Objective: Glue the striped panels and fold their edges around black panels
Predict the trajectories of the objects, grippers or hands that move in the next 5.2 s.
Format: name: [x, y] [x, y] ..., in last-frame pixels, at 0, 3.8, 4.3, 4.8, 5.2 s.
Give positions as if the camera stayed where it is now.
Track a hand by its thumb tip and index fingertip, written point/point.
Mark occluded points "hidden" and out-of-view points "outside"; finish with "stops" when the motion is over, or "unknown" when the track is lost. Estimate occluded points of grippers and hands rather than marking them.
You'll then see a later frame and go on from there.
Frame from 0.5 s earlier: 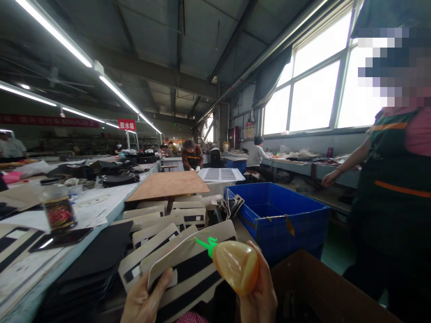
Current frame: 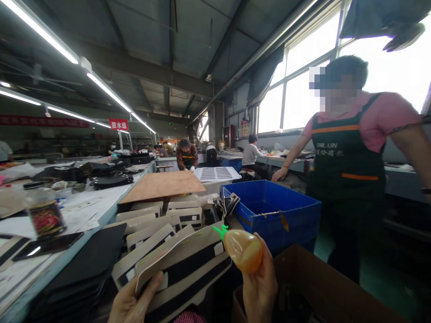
glue squeeze bottle with green nozzle: [242, 249] [237, 250] [241, 246] [267, 240] [267, 240]
beige panel with black stripes: [185, 271] hidden hidden hidden [204, 267]
right hand: [240, 256]/[255, 237] [233, 257]/[249, 236] [238, 252]/[250, 234] [264, 243]/[275, 234] [271, 241]/[266, 237]

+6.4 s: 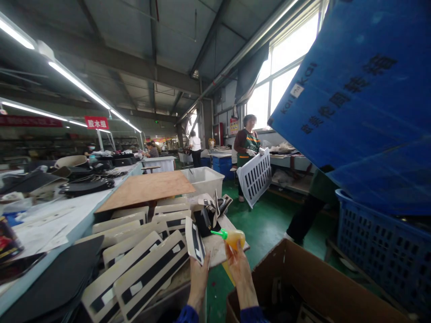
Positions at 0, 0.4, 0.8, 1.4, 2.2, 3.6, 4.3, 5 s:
glue squeeze bottle with green nozzle: [234, 240] [230, 212] [227, 199] [235, 213] [249, 227] [239, 262] [212, 313] [209, 319]
beige panel with black stripes: [195, 240] [194, 245] [194, 245] [194, 243] [183, 239] stops
black panel with gold emblem: [203, 221] [203, 221] [203, 221] [209, 221] [207, 233] stops
left hand: [205, 249]/[200, 243] [205, 264]/[199, 256] unknown
right hand: [237, 236]/[233, 235] [231, 209]/[229, 207] [231, 196]/[229, 195] [235, 210]/[231, 209] [251, 226]/[250, 223] [245, 281]/[242, 232] [214, 298]/[218, 267] [212, 307]/[215, 272]

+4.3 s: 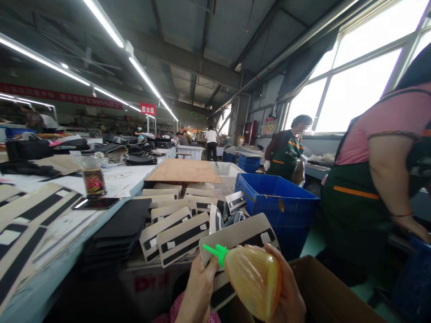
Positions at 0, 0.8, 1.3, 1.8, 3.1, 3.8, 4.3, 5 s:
glue squeeze bottle with green nozzle: [252, 279] [249, 282] [249, 260] [244, 264] [249, 260] [261, 248] [263, 247] [256, 252]
beige panel with black stripes: [236, 247] [234, 249] [227, 254] hidden [224, 249] [224, 254] [222, 254] [218, 252]
right hand: [255, 268]/[258, 247] [254, 273]/[254, 251] [248, 262]/[258, 241] [245, 263]/[260, 240] [243, 264]/[259, 242] [256, 256]/[274, 237] [260, 251]/[276, 235] [254, 256]/[274, 237]

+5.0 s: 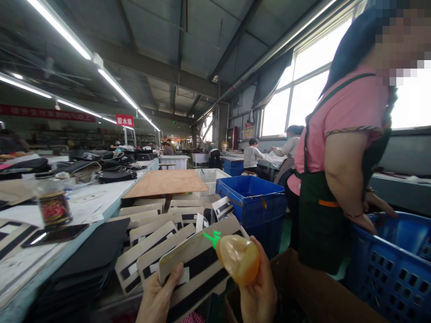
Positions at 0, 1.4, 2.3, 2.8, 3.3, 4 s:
glue squeeze bottle with green nozzle: [238, 257] [246, 248] [252, 245] [252, 245] [238, 253] [243, 246]
beige panel with black stripes: [200, 266] [191, 268] hidden hidden [185, 271] [191, 271]
left hand: [188, 265]/[185, 257] [177, 271]/[171, 267] unknown
right hand: [236, 262]/[254, 238] [245, 251]/[258, 233] [249, 247]/[261, 232] [250, 247]/[261, 233] [236, 257]/[248, 237] [239, 251]/[256, 232]

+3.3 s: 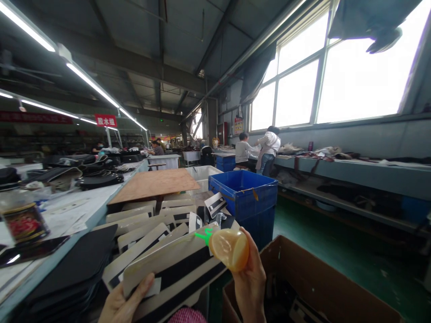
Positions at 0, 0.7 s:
glue squeeze bottle with green nozzle: [229, 249] [234, 240]
left hand: [159, 274]/[151, 270] [161, 267]/[159, 263]
right hand: [226, 252]/[238, 231] [230, 246]/[246, 226]

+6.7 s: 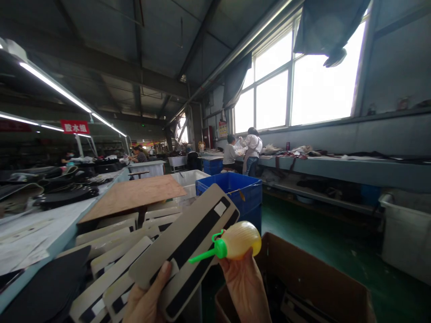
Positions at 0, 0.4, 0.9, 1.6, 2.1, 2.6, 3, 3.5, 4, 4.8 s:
glue squeeze bottle with green nozzle: [239, 240] [237, 250] [223, 254] [220, 263] [226, 262] [205, 296] [203, 297] [206, 290] [203, 299] [211, 271]
beige panel with black stripes: [185, 249] [195, 267] [182, 262] [188, 267] [181, 270] [186, 270] [188, 270] [188, 270] [186, 267] [182, 271]
left hand: [165, 261]/[164, 255] [184, 274]/[176, 268] [167, 266]/[160, 257] [175, 280]/[170, 272] [173, 282]/[164, 272] [179, 280]/[182, 269] [181, 278]/[187, 268] [178, 274]/[185, 268] [175, 277]/[180, 263] [166, 277]/[171, 265]
right hand: [248, 245]/[235, 230] [242, 261]/[241, 228] [227, 267]/[229, 228] [222, 278]/[232, 231] [220, 271]/[231, 235] [217, 274]/[212, 259] [204, 291]/[212, 260] [204, 281]/[215, 251] [204, 289]/[209, 260] [204, 271]/[219, 249]

